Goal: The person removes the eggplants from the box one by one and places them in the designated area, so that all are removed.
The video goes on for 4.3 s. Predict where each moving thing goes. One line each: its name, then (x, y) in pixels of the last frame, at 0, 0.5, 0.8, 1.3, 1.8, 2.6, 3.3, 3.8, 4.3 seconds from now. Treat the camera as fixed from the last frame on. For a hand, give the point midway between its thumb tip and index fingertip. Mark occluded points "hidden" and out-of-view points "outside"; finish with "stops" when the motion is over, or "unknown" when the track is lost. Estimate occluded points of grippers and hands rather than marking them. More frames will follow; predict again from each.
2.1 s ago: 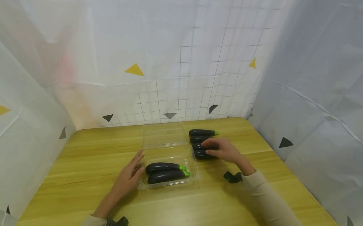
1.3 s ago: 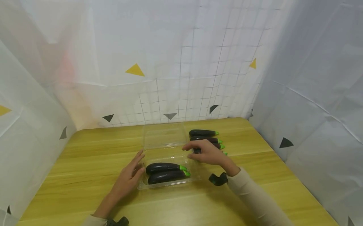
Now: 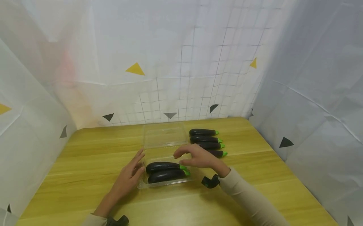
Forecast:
right hand: (180, 161) (180, 161) (180, 162) (179, 163) (176, 164) (173, 164) (170, 164) stops

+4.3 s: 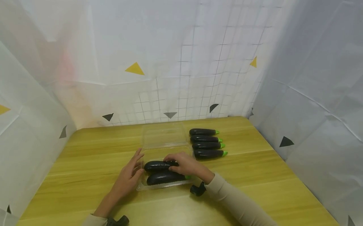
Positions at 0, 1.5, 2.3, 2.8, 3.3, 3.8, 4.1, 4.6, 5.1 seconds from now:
dark purple eggplant: (163, 166) (165, 160) (170, 158) (174, 156) (178, 155) (182, 154) (185, 153) (190, 152) (195, 152)
right hand: (170, 165) (173, 160) (178, 157) (182, 155) (186, 154) (191, 154) (193, 153) (198, 153) (203, 152)

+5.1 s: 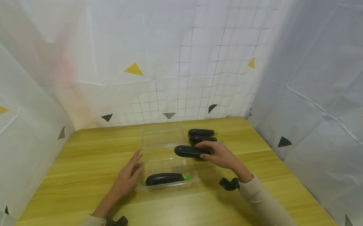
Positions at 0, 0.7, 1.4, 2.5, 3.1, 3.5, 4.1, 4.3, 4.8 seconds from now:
dark purple eggplant: (193, 152) (200, 151) (204, 151) (209, 153) (210, 155) (211, 155) (212, 158) (212, 160) (212, 162)
right hand: (201, 152) (207, 151) (212, 151) (218, 153) (219, 155) (220, 155) (221, 157) (220, 159) (219, 161)

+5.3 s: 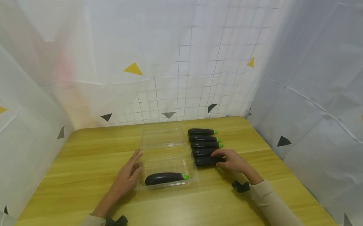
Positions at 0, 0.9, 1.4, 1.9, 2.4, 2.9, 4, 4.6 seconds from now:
right hand: (218, 161) (218, 160) (218, 159) (217, 160) (217, 160) (218, 160) (214, 157) (200, 154)

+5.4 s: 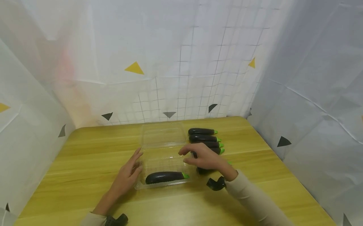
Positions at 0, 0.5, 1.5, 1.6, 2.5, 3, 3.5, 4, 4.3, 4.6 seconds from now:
dark purple eggplant: (166, 176) (166, 176) (166, 176) (166, 176) (166, 176) (166, 175) (165, 171) (168, 166) (171, 162) (173, 159)
right hand: (185, 158) (178, 164) (173, 173) (172, 174) (171, 174) (171, 173) (171, 170) (175, 165) (178, 161) (181, 158)

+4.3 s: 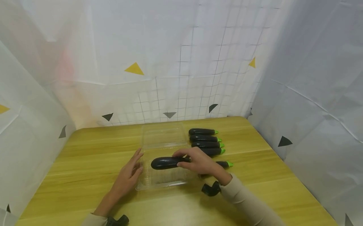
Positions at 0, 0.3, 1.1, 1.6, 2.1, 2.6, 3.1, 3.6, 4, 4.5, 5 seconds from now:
dark purple eggplant: (171, 163) (174, 160) (186, 154) (193, 152) (199, 151) (205, 151) (209, 151) (211, 152) (212, 154) stops
right hand: (179, 161) (181, 159) (193, 154) (200, 152) (206, 151) (212, 150) (216, 150) (219, 151) (220, 154) stops

